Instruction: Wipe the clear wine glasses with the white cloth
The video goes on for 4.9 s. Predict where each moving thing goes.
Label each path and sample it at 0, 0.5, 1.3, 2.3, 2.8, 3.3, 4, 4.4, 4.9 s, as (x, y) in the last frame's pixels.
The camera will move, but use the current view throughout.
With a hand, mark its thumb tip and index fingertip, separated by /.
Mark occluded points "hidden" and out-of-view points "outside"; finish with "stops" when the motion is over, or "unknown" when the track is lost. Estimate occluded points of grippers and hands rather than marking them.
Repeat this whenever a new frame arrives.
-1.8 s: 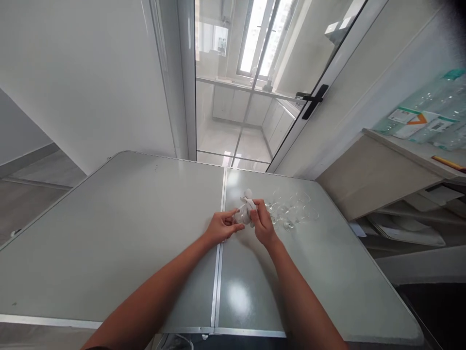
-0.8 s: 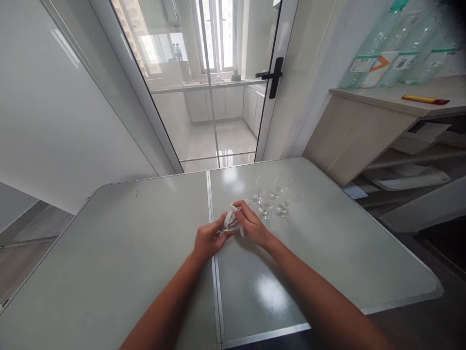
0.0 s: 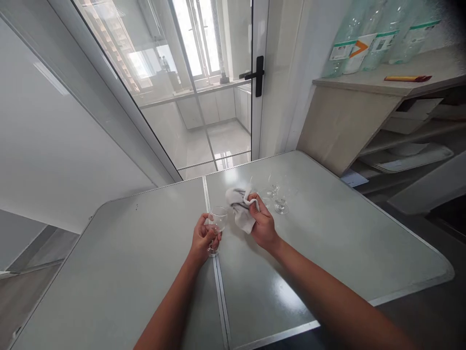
white cloth: (241, 208) (228, 213) (218, 246) (239, 230) (224, 215) (230, 224) (229, 227) (223, 238) (222, 242)
clear wine glass: (215, 228) (214, 225) hidden (228, 232) (213, 224) (223, 230) (219, 223) (214, 222) (211, 225)
right hand: (251, 201)/(247, 206) (240, 209)/(235, 207) (231, 248)/(222, 255) (240, 220)/(243, 227) (230, 230)/(219, 225) (230, 225)/(230, 228) (227, 218)/(220, 224) (215, 236)/(214, 229) (218, 243)/(218, 238)

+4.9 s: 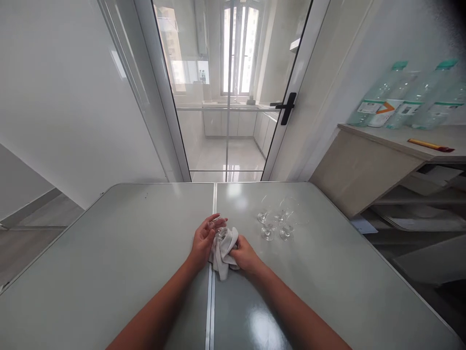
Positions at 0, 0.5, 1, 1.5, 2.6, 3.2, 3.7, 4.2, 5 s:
white cloth: (224, 251) (225, 254) (231, 252) (237, 242) hidden (235, 237) (230, 239) (241, 243) (233, 252)
left hand: (214, 230)/(218, 216) (210, 227)/(218, 217) (213, 229)/(223, 218) (216, 237)/(219, 217) (221, 243)/(215, 218) (207, 231)/(210, 214) (215, 235)/(212, 214) (223, 249)/(223, 223) (213, 241)/(219, 219)
right hand: (220, 250)/(221, 246) (220, 251)/(221, 243) (227, 244)/(228, 243) (235, 232)/(237, 236) unknown

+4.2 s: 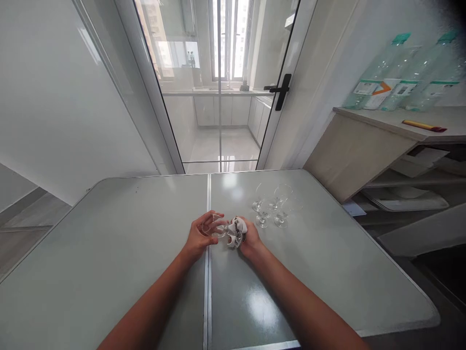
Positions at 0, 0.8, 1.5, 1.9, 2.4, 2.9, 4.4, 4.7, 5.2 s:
white cloth: (236, 232) (229, 241) (226, 250) (228, 248) (279, 262) (284, 253) (252, 277) (252, 277) (250, 272)
clear wine glass: (216, 227) (212, 222) (224, 231) (226, 230) (285, 239) (288, 230) (279, 231) stops
left hand: (218, 239)/(217, 214) (206, 233)/(213, 210) (224, 246)/(224, 217) (218, 242)/(221, 210) (226, 244)/(207, 244) (228, 255)/(208, 247) (219, 271)/(201, 262) (217, 269)/(202, 258) (215, 260)/(206, 261)
right hand: (235, 216)/(233, 223) (231, 219)/(233, 231) (219, 238)/(216, 235) (224, 232)/(222, 237) (273, 240)/(271, 243) (277, 234)/(277, 234) (231, 287)/(241, 281) (231, 285)/(241, 273) (228, 274)/(236, 267)

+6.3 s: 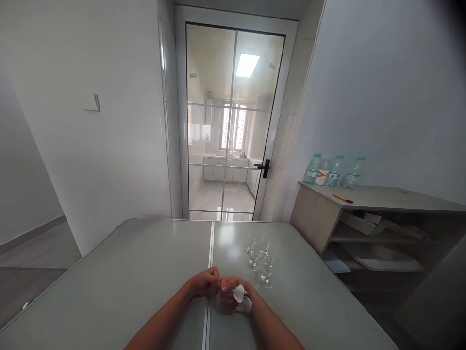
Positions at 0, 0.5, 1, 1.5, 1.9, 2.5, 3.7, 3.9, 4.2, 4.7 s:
white cloth: (242, 298) (241, 298) (241, 296) (241, 297) (240, 297) (238, 298) (267, 299) (264, 296) (223, 292) (180, 283)
clear wine glass: (267, 272) (267, 272) (267, 272) (267, 272) (267, 272) (267, 272) (271, 268) (270, 268) (229, 261) (179, 254)
clear wine glass: (253, 259) (253, 259) (253, 259) (253, 259) (253, 259) (253, 259) (251, 261) (215, 248) (170, 251) (162, 255)
left hand: (220, 286)/(212, 287) (220, 285)/(208, 282) (222, 277)/(212, 280) (221, 279)/(209, 280) (222, 272)/(212, 275) (224, 269)/(212, 275) (257, 261)/(253, 265) (220, 250)/(218, 253) (177, 249)/(176, 254) (168, 253)/(168, 257)
right hand: (221, 289)/(229, 292) (219, 291)/(228, 291) (220, 294)/(225, 295) (217, 293)/(222, 296) (216, 292)/(221, 298) (215, 289)/(217, 297) (267, 276)/(266, 276) (266, 276)/(264, 277) (224, 273)/(221, 276) (182, 266)/(182, 266)

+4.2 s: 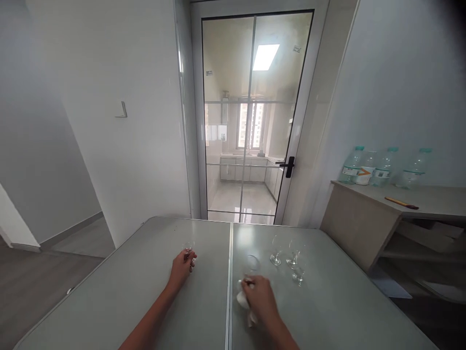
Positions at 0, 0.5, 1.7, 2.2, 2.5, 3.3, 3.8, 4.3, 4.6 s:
white cloth: (245, 303) (199, 287) hidden hidden hidden hidden hidden hidden (310, 278)
clear wine glass: (251, 270) (198, 257) hidden (200, 260) stops
clear wine glass: (275, 254) (275, 254) (275, 254) (275, 254) (275, 261) (164, 275) (166, 270) stops
clear wine glass: (299, 270) (299, 270) (299, 270) (298, 273) (300, 289) (189, 284) (186, 276) stops
left hand: (196, 251)/(195, 256) (187, 255)/(187, 258) (220, 259)/(222, 256) (281, 255)/(280, 239) (282, 253)/(279, 252) (166, 266)/(164, 268) (167, 264)/(163, 267) (165, 268)/(164, 262) (155, 271)/(153, 261)
right hand: (246, 282)/(242, 284) (201, 269)/(201, 269) (303, 259)/(306, 260) (302, 267)/(308, 274) (302, 277)/(311, 285) (188, 282)/(192, 278) (189, 275)/(197, 253) unknown

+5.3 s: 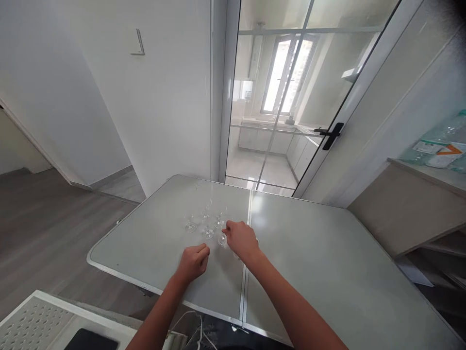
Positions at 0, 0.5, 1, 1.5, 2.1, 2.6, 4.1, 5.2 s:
white cloth: (291, 251) (253, 253) (274, 276) (267, 271) (284, 279) (270, 286) (303, 238) (293, 247)
clear wine glass: (225, 234) (225, 231) (225, 231) (225, 231) (225, 231) hidden (277, 241) (279, 251)
left hand: (204, 252)/(206, 260) (214, 253)/(220, 252) (268, 260)/(266, 254) (259, 243)/(255, 242) (279, 263)/(272, 260) (267, 255)/(261, 251) (277, 247)/(274, 230) (284, 260)/(280, 242)
right hand: (228, 228)/(229, 234) (249, 231)/(245, 231) (274, 264)/(268, 256) (278, 283)/(279, 252) (293, 271)/(290, 273) (299, 291)/(282, 274) (306, 240)/(297, 237) (296, 247)/(294, 235)

